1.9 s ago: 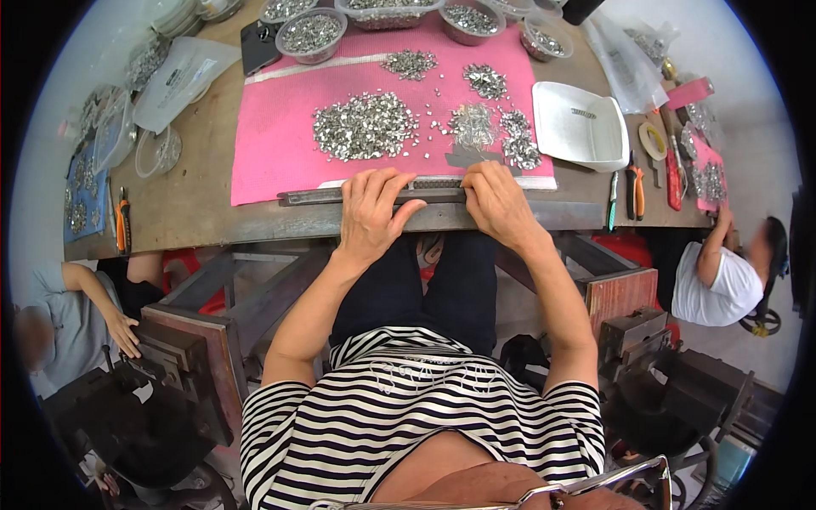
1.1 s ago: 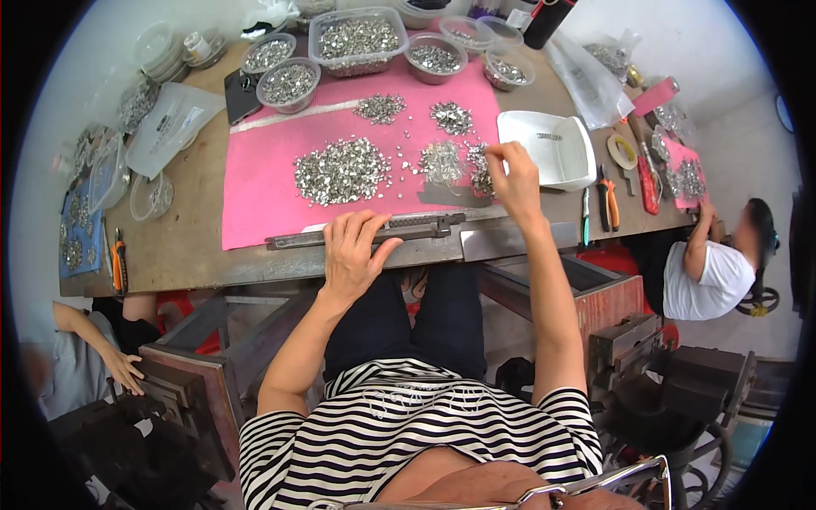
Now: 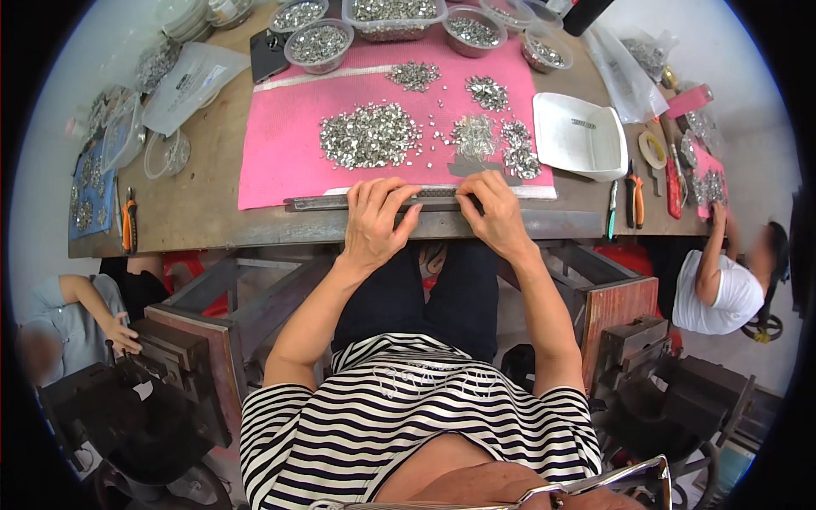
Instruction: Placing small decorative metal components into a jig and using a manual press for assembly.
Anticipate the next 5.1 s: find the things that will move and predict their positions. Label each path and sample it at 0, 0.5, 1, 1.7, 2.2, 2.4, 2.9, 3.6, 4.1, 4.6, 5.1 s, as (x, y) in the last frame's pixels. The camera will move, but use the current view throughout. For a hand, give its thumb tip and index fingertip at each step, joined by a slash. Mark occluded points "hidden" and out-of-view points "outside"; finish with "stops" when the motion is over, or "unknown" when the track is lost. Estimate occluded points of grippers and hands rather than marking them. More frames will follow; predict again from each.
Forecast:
left hand: (414, 207)/(414, 187) (420, 209)/(417, 188) (387, 173)/(391, 154) (396, 165)/(394, 160) (395, 165)/(392, 162) (395, 165)/(393, 162) (394, 165)/(393, 163) (417, 198)/(416, 191) (418, 208)/(417, 199) (409, 195)/(407, 190) (429, 198)/(427, 192)
right hand: (463, 196)/(466, 191) (465, 197)/(467, 187) (422, 163)/(422, 158) (415, 160)/(416, 156) (438, 193)/(439, 188) (433, 197)/(434, 192) (431, 170)/(430, 165) (438, 197)/(441, 192) (428, 172)/(428, 168) (424, 163)/(425, 160) (434, 168)/(434, 165)

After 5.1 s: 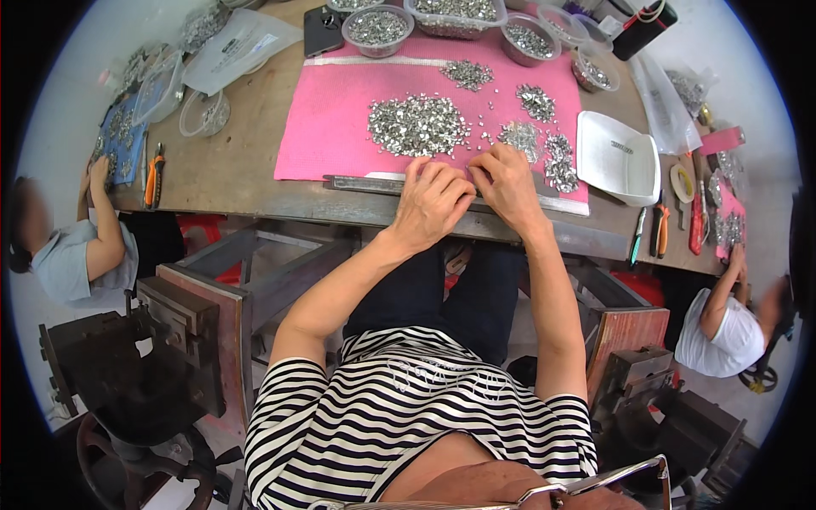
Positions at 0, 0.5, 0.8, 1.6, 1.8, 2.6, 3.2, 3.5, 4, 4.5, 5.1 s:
left hand: (467, 197)/(466, 190) (452, 156)/(450, 153) (449, 160)/(448, 156) (431, 165)/(430, 163) (431, 165)/(428, 164) (473, 194)/(473, 188) (417, 157)/(418, 150) (418, 162)/(416, 158) (421, 158)/(419, 155) (422, 161)/(421, 157) (437, 160)/(437, 156)
right hand: (475, 168)/(475, 165) (482, 181)/(485, 176) (484, 198)/(487, 193) (456, 149)/(458, 146) (464, 151)/(466, 148) (494, 194)/(499, 188) (479, 173)/(481, 170) (451, 152)/(454, 150) (467, 157)/(462, 154) (471, 161)/(471, 156) (499, 199)/(502, 194)

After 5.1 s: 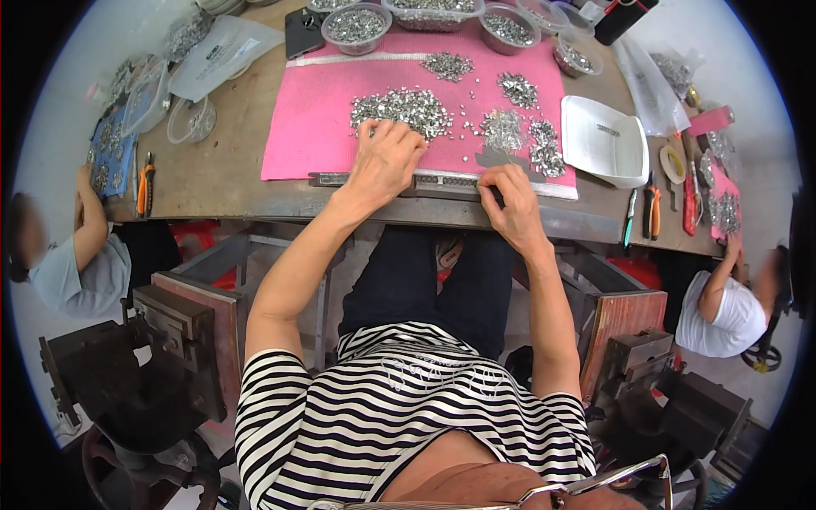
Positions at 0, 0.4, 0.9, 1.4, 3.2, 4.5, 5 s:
left hand: (422, 151)/(421, 148) (460, 163)/(459, 157) (461, 158)/(459, 153) (438, 181)/(438, 174) (450, 179)/(446, 173) (458, 146)/(458, 113) (436, 154)/(438, 143)
right hand: (486, 187)/(488, 182) (502, 175)/(501, 169) (476, 137)/(481, 134) (477, 164)/(479, 161) (466, 167)/(467, 163) (472, 145)/(472, 120) (481, 154)/(476, 146)

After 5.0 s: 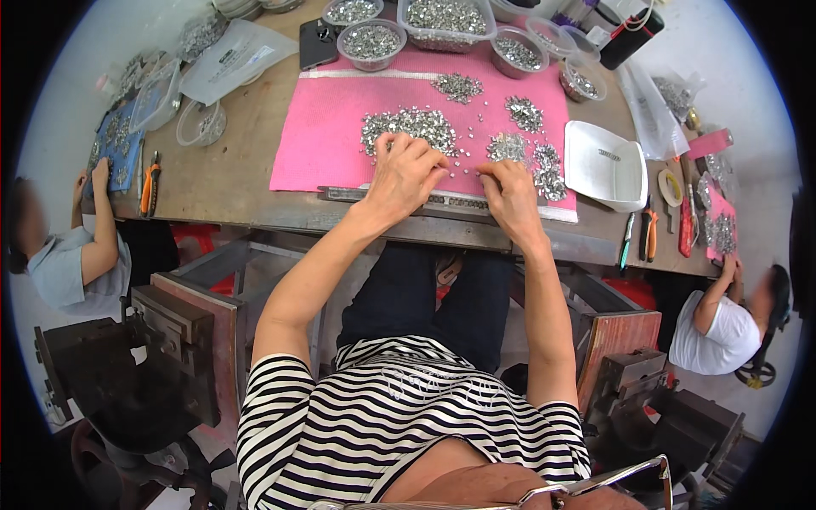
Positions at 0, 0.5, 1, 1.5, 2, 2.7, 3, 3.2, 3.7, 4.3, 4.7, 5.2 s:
long dark metal jig: (420, 203) (420, 203) (420, 203) (420, 203) (420, 203) (420, 203) (420, 203) (420, 203) (420, 203) (420, 203) (410, 201) (481, 212)
left hand: (442, 174)/(444, 164) (449, 171)/(448, 166) (452, 165)/(451, 161) (466, 206)/(466, 196) (463, 152)/(464, 148) (462, 156)/(461, 154) (452, 161)/(448, 159) (446, 162)/(442, 158) (468, 202)/(462, 192) (459, 198)/(451, 178) (343, 204)/(335, 183) (466, 231)/(476, 210)
right hand: (485, 176)/(481, 167) (474, 173)/(479, 170) (485, 188)/(489, 186) (483, 206)/(484, 201) (475, 172)/(477, 166) (497, 203)/(498, 198) (497, 198)/(497, 192) (488, 180)/(487, 174) (488, 191)/(491, 189) (491, 201)/(491, 196) (486, 201)/(494, 192) (512, 206)/(518, 197)

